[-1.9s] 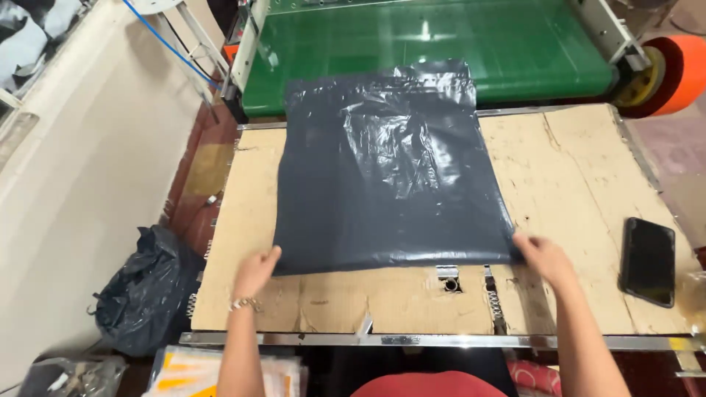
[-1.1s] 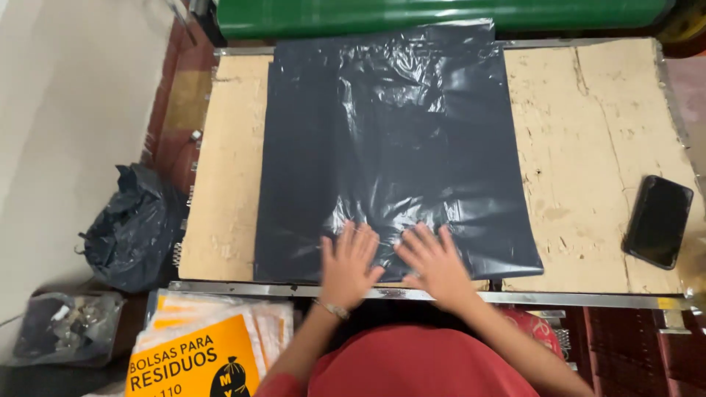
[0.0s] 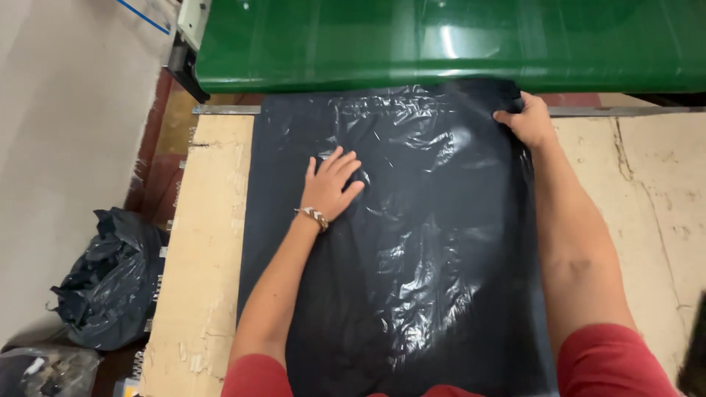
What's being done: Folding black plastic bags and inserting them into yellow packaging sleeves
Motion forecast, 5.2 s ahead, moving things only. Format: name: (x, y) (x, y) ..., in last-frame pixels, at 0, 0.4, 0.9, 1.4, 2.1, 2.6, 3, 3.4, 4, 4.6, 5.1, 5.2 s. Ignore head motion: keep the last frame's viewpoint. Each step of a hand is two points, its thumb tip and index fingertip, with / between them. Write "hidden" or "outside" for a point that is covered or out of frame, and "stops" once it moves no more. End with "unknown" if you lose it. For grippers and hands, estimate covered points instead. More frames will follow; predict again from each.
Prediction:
stack of black plastic bags: (392, 243) (397, 274) (392, 273) (402, 277) (393, 293) (410, 297) (412, 293) (418, 294) (454, 304) (458, 336) (414, 310) (411, 307)
left hand: (360, 185)/(358, 164) (292, 196)/(287, 171) (321, 187)/(318, 159) (290, 170)/(293, 160) (256, 344)/(259, 345) (408, 296)/(406, 262) (312, 322)/(289, 278) outside/(330, 389) (363, 308)/(356, 307) (451, 300)/(444, 283) outside outside
right hand: (491, 114)/(504, 100) (512, 202)/(517, 199) (470, 188)/(458, 163) (509, 168)/(508, 162) (540, 367)/(538, 359) (389, 295)/(409, 255) (491, 283)/(532, 253) (363, 388)/(366, 354) (456, 391)/(455, 377) (549, 367)/(592, 321) (466, 283)/(466, 281) (462, 287)/(466, 281)

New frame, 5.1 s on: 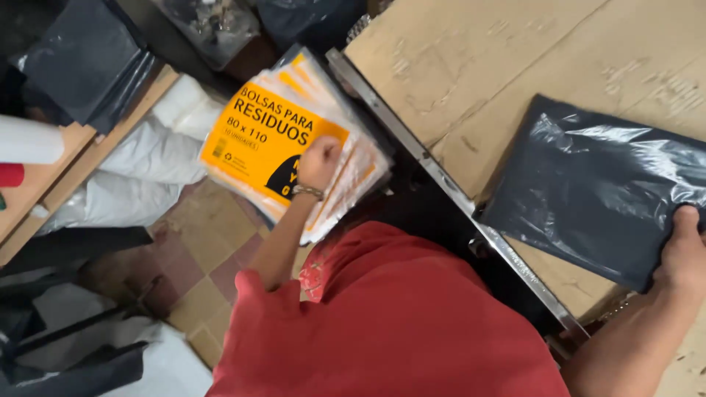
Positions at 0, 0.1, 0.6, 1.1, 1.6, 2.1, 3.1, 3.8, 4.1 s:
stack of black plastic bags: (601, 187) (598, 185) (604, 187) (586, 200) (576, 262) (573, 288) (560, 189) (524, 263) (574, 232)
yellow printed packaging sleeve: (274, 143) (271, 139) (267, 139) (267, 146) outside outside outside (662, 200) outside
left hand: (339, 150)/(341, 146) (331, 168)/(319, 162) (317, 162)/(316, 168) (242, 111)/(242, 99) (567, 12)/outside (639, 175)/(672, 146) (525, 105)/(558, 85) (476, 214)/(504, 205) (509, 184)/(547, 177)
right hand: (694, 206)/(677, 209) (681, 206)/(672, 210) (671, 209)/(670, 209) (636, 236)/(643, 241) (628, 318)/(636, 304) (613, 345)/(617, 344) outside/(700, 171) (602, 299)/(584, 308) (652, 294)/(633, 308)

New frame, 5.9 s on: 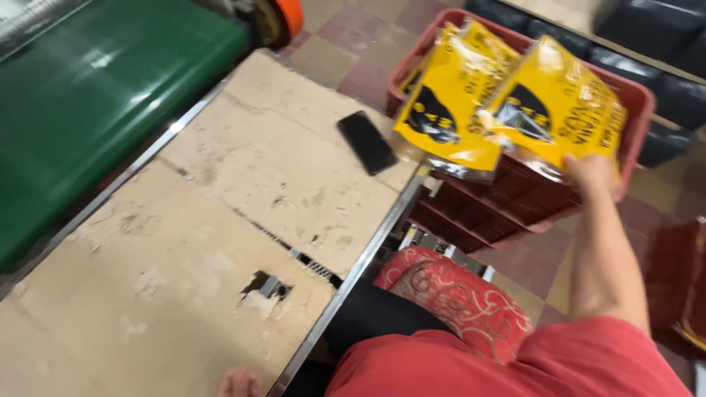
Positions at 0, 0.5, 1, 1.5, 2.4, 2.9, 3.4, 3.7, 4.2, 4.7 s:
yellow printed packaging sleeve: (557, 108) (427, 139) (427, 139) (427, 139) (427, 139) (427, 139) (427, 139) hidden hidden hidden
stack of black plastic bags: hidden hidden outside outside (91, 367) (136, 307) (173, 309) (184, 305) (190, 296) (181, 303)
left hand: (239, 373)/(253, 380) (150, 283)/(153, 287) (29, 246)/(57, 239) (6, 299)/(28, 300) outside outside outside (155, 324)/(118, 314) (153, 287)/(126, 271) (131, 287)/(103, 273)
right hand: (569, 156)/(579, 163) (341, 232)/(346, 229) (266, 259)/(284, 258) (265, 233)/(270, 233) (305, 210)/(296, 212) (307, 230)/(309, 211) (336, 240)/(330, 215) (229, 187)/(230, 156) (178, 163)/(182, 151) (148, 169)/(157, 152)

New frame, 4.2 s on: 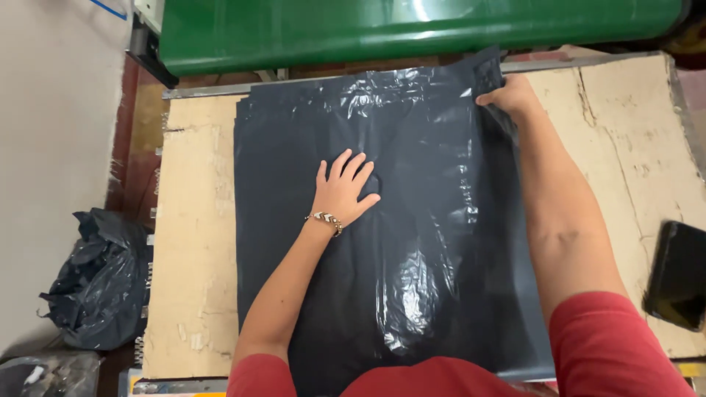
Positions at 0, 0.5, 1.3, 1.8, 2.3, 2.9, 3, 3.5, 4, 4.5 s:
stack of black plastic bags: (386, 226) (382, 230) (388, 253) (394, 256) (409, 261) (409, 269) (411, 284) (411, 265) (414, 289) (456, 269)
left hand: (376, 196)/(371, 164) (360, 175)/(353, 145) (218, 179)/(219, 163) (286, 163)/(280, 143) (245, 198)/(241, 198) (306, 327)/(312, 313) (364, 291)/(364, 279) (319, 280)/(293, 246) (352, 379)/(349, 373) (362, 252)/(358, 256)
right hand: (478, 103)/(489, 93) (464, 94)/(476, 80) (525, 151)/(507, 149) (467, 145)/(470, 129) (540, 177)/(551, 174) (491, 330)/(497, 300) (433, 313)/(441, 275) (473, 238)/(497, 206) (368, 391)/(368, 349) (468, 349)/(466, 334)

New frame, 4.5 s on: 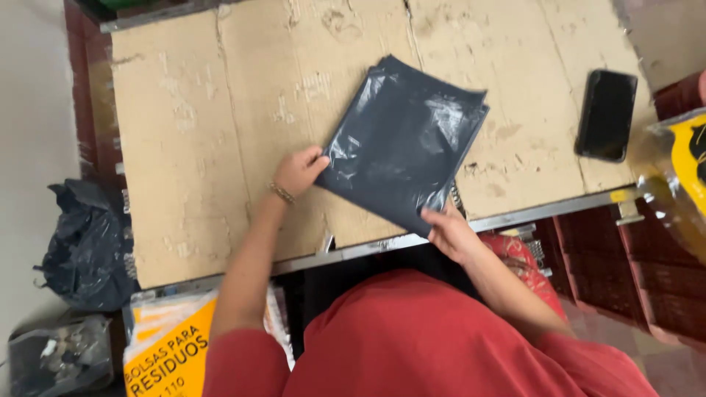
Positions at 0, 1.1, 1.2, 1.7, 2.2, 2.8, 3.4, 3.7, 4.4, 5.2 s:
stack of black plastic bags: (403, 143) (361, 148) (359, 146) (358, 152) (357, 149) (358, 148) (355, 168) (412, 193) (426, 206) (420, 189)
yellow printed packaging sleeve: (174, 355) (174, 355) (174, 355) outside outside outside outside (155, 132) (259, 95) (254, 103)
left hand: (321, 152)/(319, 159) (251, 242)/(250, 236) (216, 293)/(216, 292) (235, 340)/(228, 341) (222, 331)/(226, 327) (208, 337)/(216, 339) (90, 240)/(84, 235) (278, 118)/(281, 117) (330, 149)/(327, 147) (319, 147)/(321, 133)
right hand: (419, 206)/(418, 197) (389, 118)/(394, 117) (382, 127)/(397, 124) (386, 131)/(386, 122) (385, 129)/(388, 125) (386, 130)/(388, 128) (394, 149)/(399, 146) (459, 179)/(455, 175) (471, 197)/(466, 194) (466, 190)/(463, 189)

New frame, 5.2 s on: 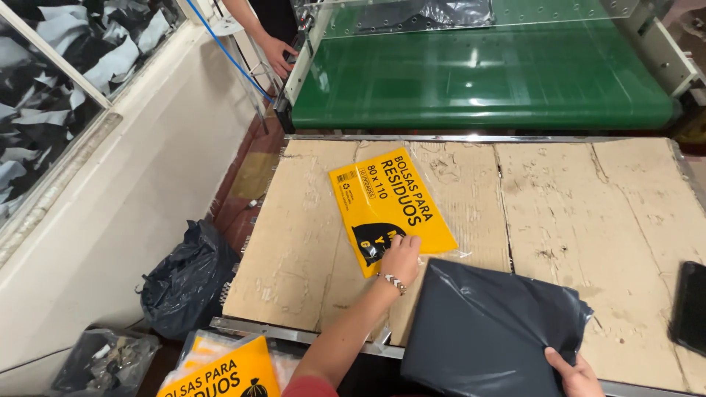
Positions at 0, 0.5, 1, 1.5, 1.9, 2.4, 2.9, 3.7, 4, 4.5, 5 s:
stack of black plastic bags: (496, 329) (479, 304) (461, 284) (430, 293) (431, 293) (437, 310) (443, 336) hidden hidden hidden hidden
yellow printed packaging sleeve: (392, 207) (382, 206) (377, 201) (394, 193) (394, 196) (426, 228) (438, 258) (434, 263) (431, 264) stops
left hand: (411, 257)/(416, 246) (383, 261)/(389, 250) (365, 266)/(364, 261) (355, 257)/(355, 249) (359, 263)/(359, 250) (371, 296)/(382, 277) (391, 323)/(395, 307) (391, 337)/(400, 333) (395, 339)/(403, 346) (307, 296)/(350, 251) (383, 330)/(392, 259)
right hand: (547, 347)/(544, 346) (526, 309)/(525, 308) (497, 310)/(502, 302) unknown

